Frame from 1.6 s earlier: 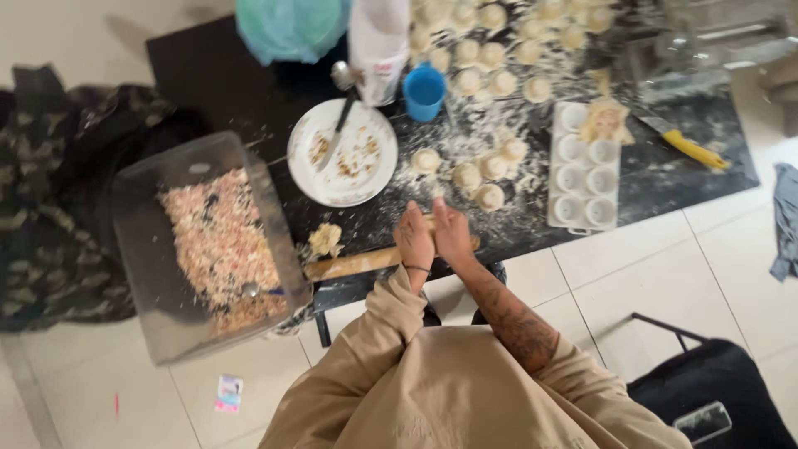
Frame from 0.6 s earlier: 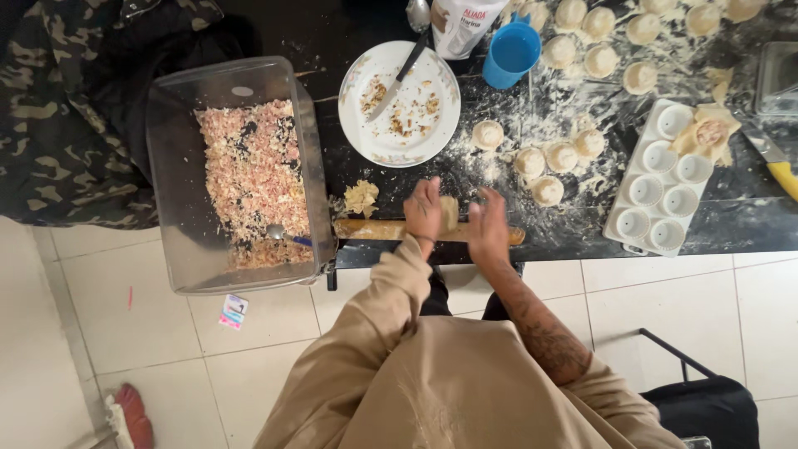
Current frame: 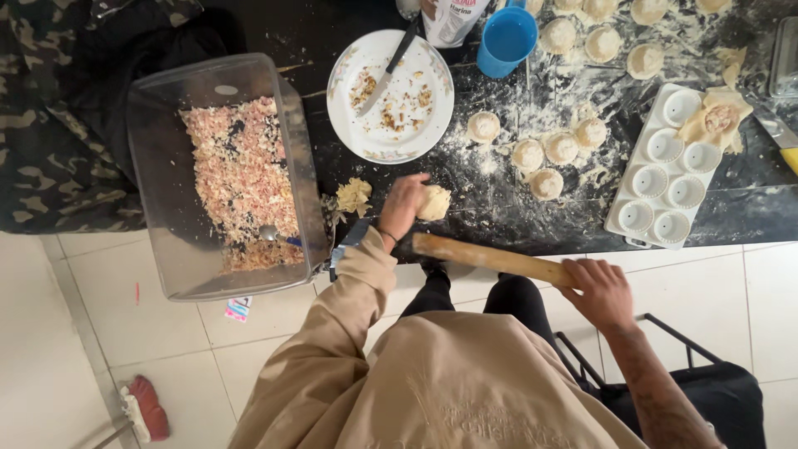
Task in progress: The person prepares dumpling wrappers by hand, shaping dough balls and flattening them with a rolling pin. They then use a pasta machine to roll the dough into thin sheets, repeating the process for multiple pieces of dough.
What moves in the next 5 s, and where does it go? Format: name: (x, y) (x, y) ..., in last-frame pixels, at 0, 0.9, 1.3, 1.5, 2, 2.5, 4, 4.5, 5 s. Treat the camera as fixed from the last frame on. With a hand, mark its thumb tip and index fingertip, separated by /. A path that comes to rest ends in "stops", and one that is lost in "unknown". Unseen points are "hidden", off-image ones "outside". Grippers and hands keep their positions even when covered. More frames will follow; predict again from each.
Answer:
piece of pale dough: (431, 202) (444, 203) stops
wooden rolling pin: (499, 261) (556, 219) (463, 240) (456, 233) (478, 197) (473, 235) (471, 243) (477, 217) (466, 230)
left hand: (414, 184)/(424, 182) (442, 178)/(431, 154) (397, 217)/(393, 197) (405, 209)/(402, 184) (432, 164)/(421, 131) (410, 226)/(407, 194) (409, 208)/(411, 173) (438, 149)/(440, 110) (416, 170)/(419, 130)
right hand: (558, 287)/(566, 263) (573, 289)/(594, 273) (512, 274)/(524, 251) (502, 264)/(515, 237) (545, 231)/(569, 211) (515, 270)/(543, 247) (498, 275)/(529, 249) (521, 231)/(561, 215) (496, 258)/(525, 234)

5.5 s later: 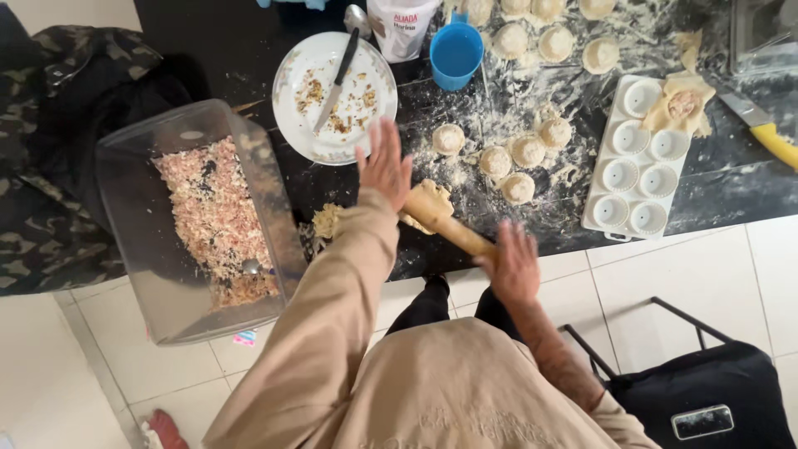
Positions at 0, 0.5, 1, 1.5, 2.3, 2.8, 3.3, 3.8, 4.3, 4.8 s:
piece of pale dough: (428, 205) (394, 215) (379, 231) (715, 128) outside outside outside outside outside outside
wooden rolling pin: (446, 226) (448, 225) (437, 230) (412, 223) stops
yellow-handled knife: (761, 128) (761, 128) (761, 128) (702, 130) outside stops
left hand: (407, 157)/(388, 123) (401, 217)/(384, 216) (351, 225)/(344, 218) (589, 148)/(575, 138) outside/(709, 12) (738, 37)/outside (727, 1)/(709, 24) outside outside outside
right hand: (480, 256)/(505, 223) (489, 277)/(507, 256) (486, 261)/(489, 240) (693, 159)/(705, 142) outside outside outside outside outside outside

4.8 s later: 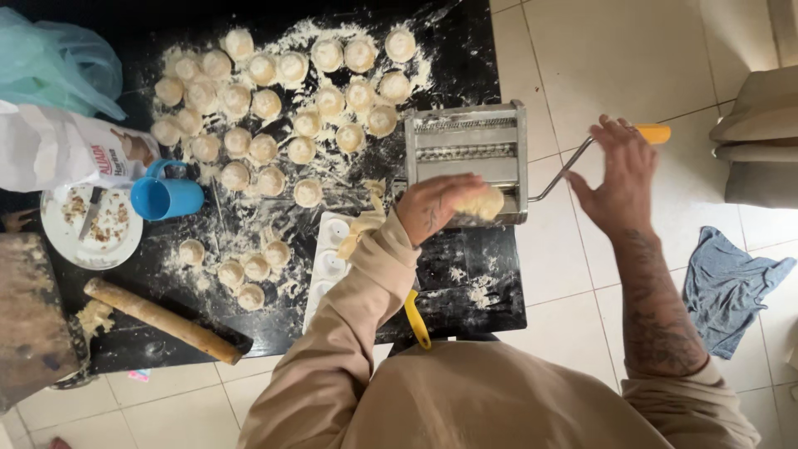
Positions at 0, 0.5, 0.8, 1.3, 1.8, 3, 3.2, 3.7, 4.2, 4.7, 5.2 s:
piece of pale dough: (480, 202) (482, 194) (490, 224) (477, 218) (484, 208) (477, 199) (483, 195) (487, 231) (483, 204) (480, 178) (478, 179)
left hand: (469, 196)/(483, 182) (475, 203)/(475, 186) (493, 232)/(486, 214) (460, 190)/(457, 205) (468, 201)/(461, 181) (469, 170)/(467, 187) (465, 162)/(469, 179) (501, 183)/(482, 190) (498, 172)/(489, 173) (484, 190)/(491, 154) (477, 193)/(483, 158)
right hand: (571, 171)/(599, 134) (541, 184)/(523, 161) (529, 193)/(494, 208) (506, 192)/(491, 205) (505, 186)/(503, 206) (495, 174)/(486, 193) (504, 196)/(505, 175) (518, 186)/(504, 180) (505, 188)/(500, 194) (521, 152)/(522, 139) (602, 151)/(636, 112)

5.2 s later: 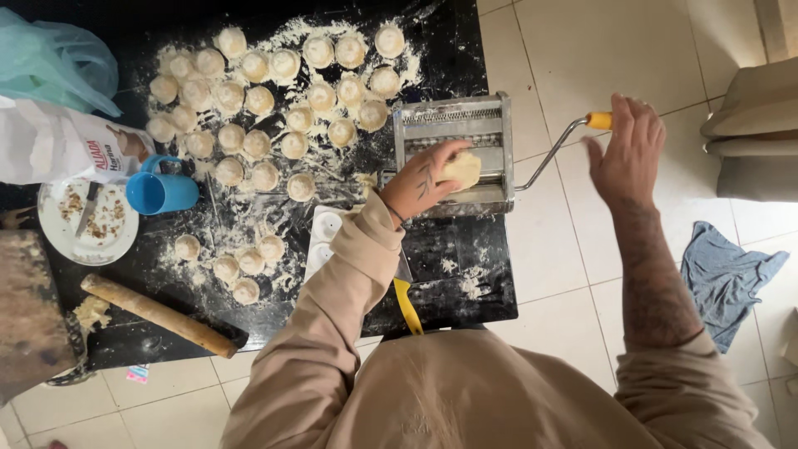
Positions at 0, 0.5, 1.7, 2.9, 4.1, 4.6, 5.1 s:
piece of pale dough: (460, 170) (465, 179) (463, 187) stops
pasta machine crank with orange handle: (608, 121) (549, 231) (570, 258) (607, 253) (565, 186) (628, 137) (620, 117)
left hand: (460, 184)/(465, 148) (464, 188)/(473, 163) (469, 200)/(480, 167) (468, 214)/(442, 142) (448, 181)/(433, 142) (403, 170)/(405, 170) (403, 156)/(416, 180)
right hand: (582, 142)/(613, 102) (524, 222)/(540, 229) (550, 253)/(555, 253) (586, 246)/(595, 249) (547, 179)/(552, 181) (598, 129)/(631, 114) (488, 248)/(485, 225)

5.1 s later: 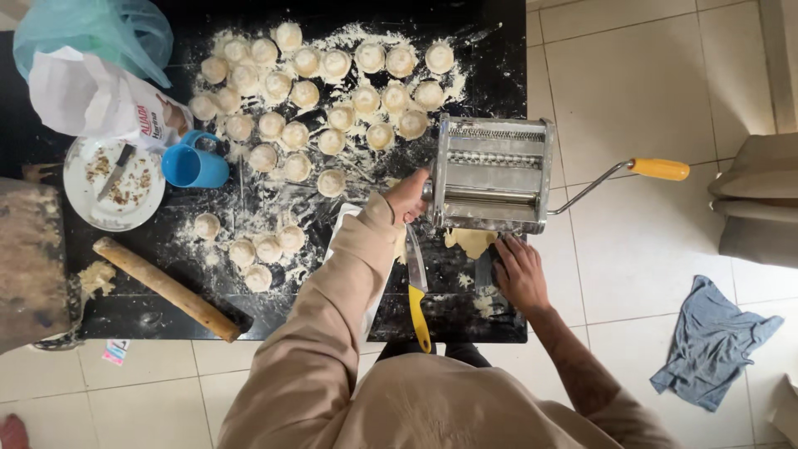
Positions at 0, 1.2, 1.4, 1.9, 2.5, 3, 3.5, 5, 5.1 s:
piece of pale dough: (471, 241) (469, 236) (482, 254) (483, 183) (472, 211) (328, 287) (255, 310) (221, 292) (219, 289)
wooden rolling pin: (166, 289) (166, 289) (166, 289) (166, 289) (166, 289) (166, 289) (185, 281) (90, 226) (90, 226)
left hand: (427, 168)/(435, 193) (469, 271)/(471, 239) (480, 243)/(484, 241) (485, 165)/(496, 163) (438, 201)/(448, 196) (284, 285)/(291, 302) (232, 271)/(219, 271) (201, 319)/(197, 301) (208, 315)/(211, 298)
right hand: (498, 267)/(500, 244) (490, 249)/(489, 241) (503, 227)/(500, 213) (495, 226)/(491, 208) (510, 226)/(505, 210) (351, 287)/(351, 274) (247, 309)/(250, 297) (253, 299)/(266, 286) (236, 294)/(248, 283)

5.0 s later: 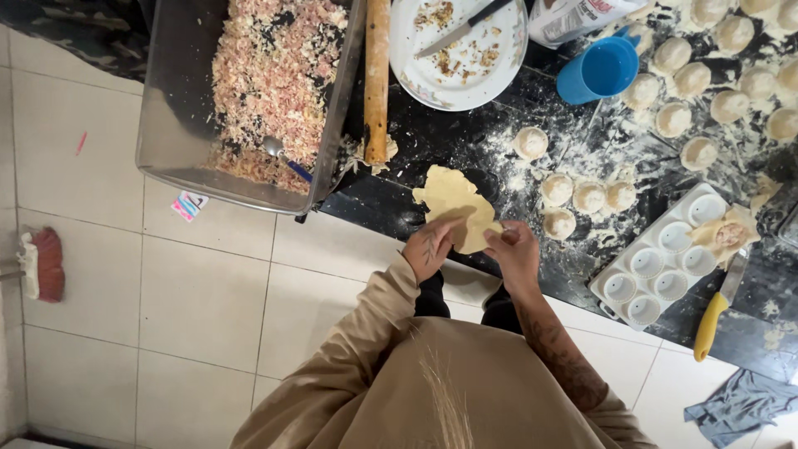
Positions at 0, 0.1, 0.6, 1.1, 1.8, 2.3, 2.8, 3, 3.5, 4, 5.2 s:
piece of pale dough: (456, 208) (454, 203) (443, 190) (425, 198) (461, 209) (469, 210) (476, 203) (475, 206) (460, 207) hidden hidden
left hand: (447, 233)/(457, 213) (447, 230)/(452, 211) (500, 193)/(496, 162) (488, 203)/(476, 165) (468, 185)/(451, 186) (475, 179)/(463, 156) (487, 180)/(457, 139) (486, 181)/(456, 140) (449, 148)/(456, 132) (504, 196)/(490, 173) (482, 219)/(469, 170)
right hand: (487, 234)/(498, 226) (479, 222)/(490, 215) (524, 211)/(527, 200) (509, 209)/(516, 197) (475, 215)/(489, 204) (508, 204)/(512, 191) (506, 193)/(511, 179) (508, 198)/(511, 185) (470, 208)/(485, 194) (471, 224)/(483, 210) (494, 186)/(502, 165)

